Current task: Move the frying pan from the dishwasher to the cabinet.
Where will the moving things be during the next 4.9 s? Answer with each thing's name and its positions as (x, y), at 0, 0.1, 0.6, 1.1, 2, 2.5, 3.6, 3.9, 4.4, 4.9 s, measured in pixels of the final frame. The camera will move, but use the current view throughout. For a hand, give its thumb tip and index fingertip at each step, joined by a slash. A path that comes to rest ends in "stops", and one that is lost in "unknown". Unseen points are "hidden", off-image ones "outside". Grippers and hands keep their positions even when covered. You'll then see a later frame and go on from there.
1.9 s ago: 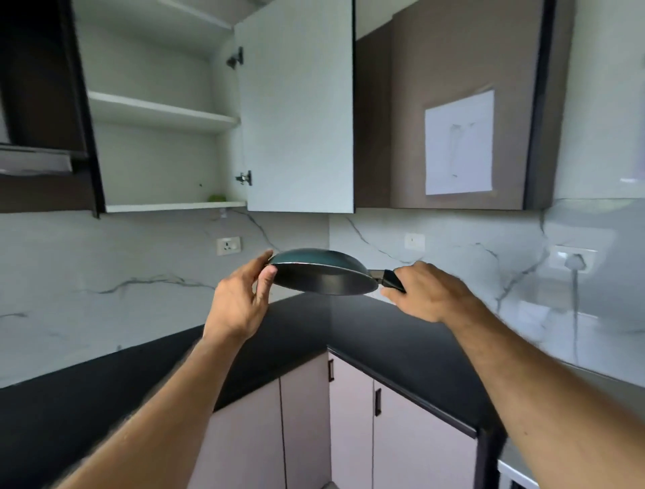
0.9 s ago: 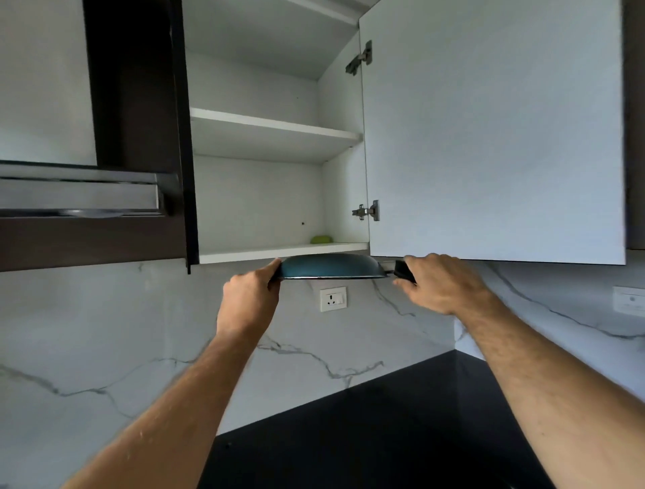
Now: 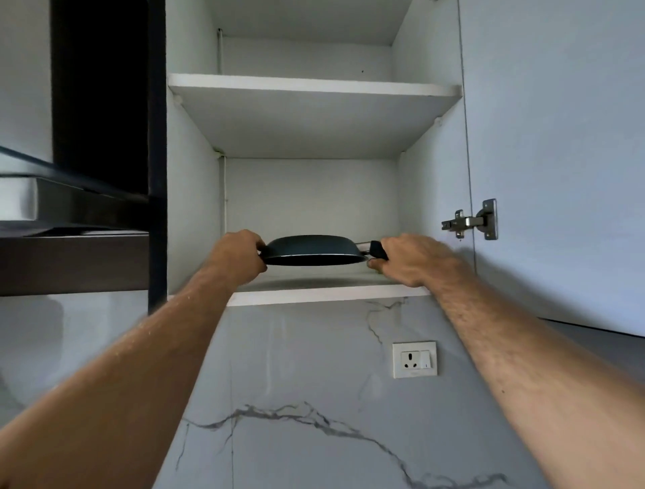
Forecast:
teal frying pan: (313, 250) (310, 253) (300, 262) (280, 259) (275, 268) (271, 268) (271, 267) (235, 273) stops
left hand: (263, 263)/(266, 248) (259, 267)/(261, 255) (255, 278)/(249, 272) (288, 276)/(249, 259) (287, 276)/(250, 272) (282, 274)/(249, 274) (281, 272)/(246, 260) (282, 262)/(251, 238) (279, 245)/(273, 223) (377, 232)/(362, 178)
right hand: (366, 259)/(384, 255) (358, 262)/(374, 260) (358, 268)/(359, 267) (343, 271)/(335, 270) (324, 274)/(322, 266) (334, 276)/(325, 272) (338, 275)/(329, 268) (339, 273)/(342, 257) (373, 275)/(384, 253) (572, 235)/(600, 189)

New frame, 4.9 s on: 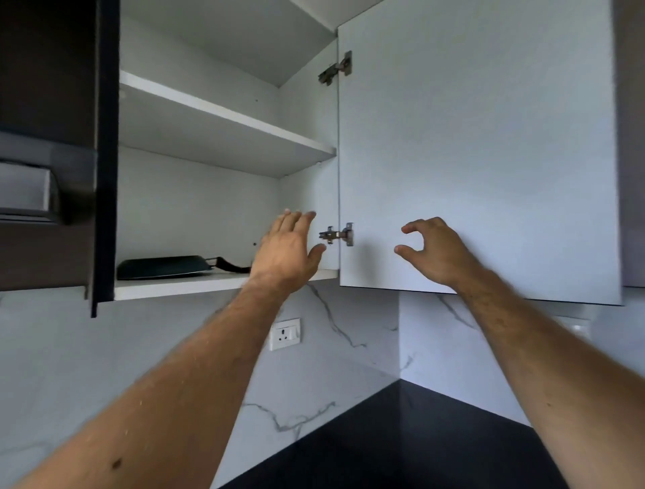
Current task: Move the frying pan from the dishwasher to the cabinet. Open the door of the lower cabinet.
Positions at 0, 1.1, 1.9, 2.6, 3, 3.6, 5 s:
tall brown cabinet door with white inside: (474, 146) (514, 128) (534, 106) outside (297, 74) (267, 146) (230, 240)
left hand: (321, 241)/(308, 208) (562, 265)/(501, 229) (574, 277)/(497, 229) (358, 305)/(264, 197) (182, 315)/(122, 211) (182, 270)/(147, 230) (165, 369)/(178, 308)
right hand: (396, 247)/(403, 230) (603, 274)/(626, 211) (601, 296)/(624, 253) (351, 338)/(383, 265) (173, 340)/(216, 258) (183, 302)/(174, 281) (262, 355)/(257, 301)

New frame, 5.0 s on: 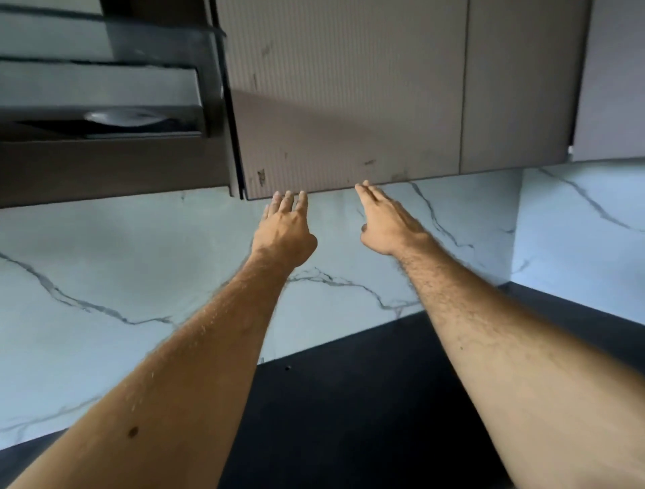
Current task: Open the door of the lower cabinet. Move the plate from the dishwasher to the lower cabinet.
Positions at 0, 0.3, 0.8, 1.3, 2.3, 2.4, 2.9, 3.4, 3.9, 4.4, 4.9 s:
left hand: (295, 233)/(297, 188) (352, 268)/(343, 228) (505, 381)/(482, 325) outside outside outside outside outside outside outside unknown
right hand: (369, 228)/(361, 183) (428, 279)/(430, 229) (632, 430)/(640, 363) outside outside outside outside outside unknown

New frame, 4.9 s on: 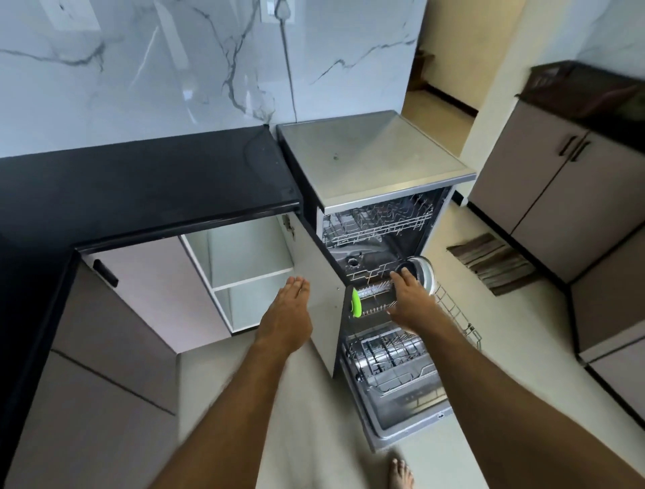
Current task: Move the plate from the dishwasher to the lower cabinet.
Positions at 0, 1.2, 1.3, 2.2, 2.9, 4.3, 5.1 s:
white speckled plate: (421, 273) (421, 273) (421, 273) (418, 268) (426, 270) (412, 250) (328, 320)
white speckled plate: (429, 274) (429, 274) (429, 274) (426, 268) (440, 272) (460, 208) (371, 259)
left hand: (300, 305)/(302, 272) (443, 281)/(440, 262) (442, 278)/(438, 264) (428, 275)/(426, 279) (437, 276)/(431, 274) (430, 236)/(408, 243) (374, 308)/(338, 308)
right hand: (389, 314)/(394, 271) (470, 281)/(463, 270) (468, 282)/(459, 272) (429, 277)/(433, 280) (444, 281)/(448, 283) (473, 236)/(469, 224) (410, 262)/(401, 254)

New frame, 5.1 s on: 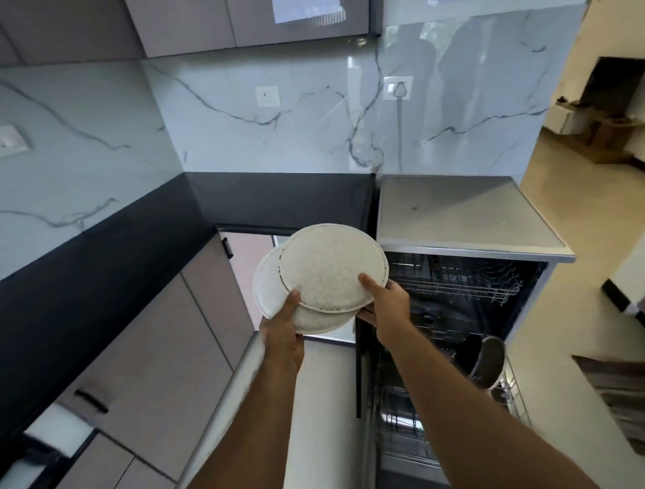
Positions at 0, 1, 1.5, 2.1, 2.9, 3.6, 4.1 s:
white speckled plate: (287, 297) (192, 280) (236, 280) (278, 272) (311, 256) (320, 251) (317, 246)
white speckled plate: (333, 267) (238, 266) (274, 271) (307, 264) (328, 254) (337, 248) (333, 247)
left hand: (305, 293)/(293, 289) (200, 281)/(200, 282) (240, 283)/(241, 284) (279, 278)/(281, 278) (310, 257)/(307, 258) (327, 250)/(320, 248) (335, 257)/(320, 245)
right hand: (358, 278)/(368, 277) (240, 287)/(255, 282) (277, 288)/(286, 290) (310, 278)/(318, 279) (331, 261)/(336, 261) (339, 251)/(352, 252) (336, 251)/(339, 249)

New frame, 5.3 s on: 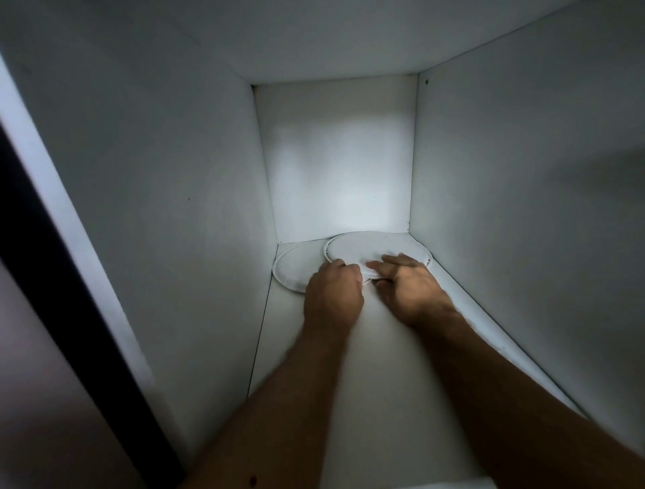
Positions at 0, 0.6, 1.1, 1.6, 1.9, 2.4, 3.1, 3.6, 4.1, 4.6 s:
left hand: (354, 283)/(355, 285) (351, 281)/(351, 277) (363, 281)/(367, 281) (369, 264)/(351, 264) unknown
right hand: (379, 279)/(367, 260) (372, 284)/(361, 279) (382, 289)/(392, 291) (394, 332)/(399, 321) unknown

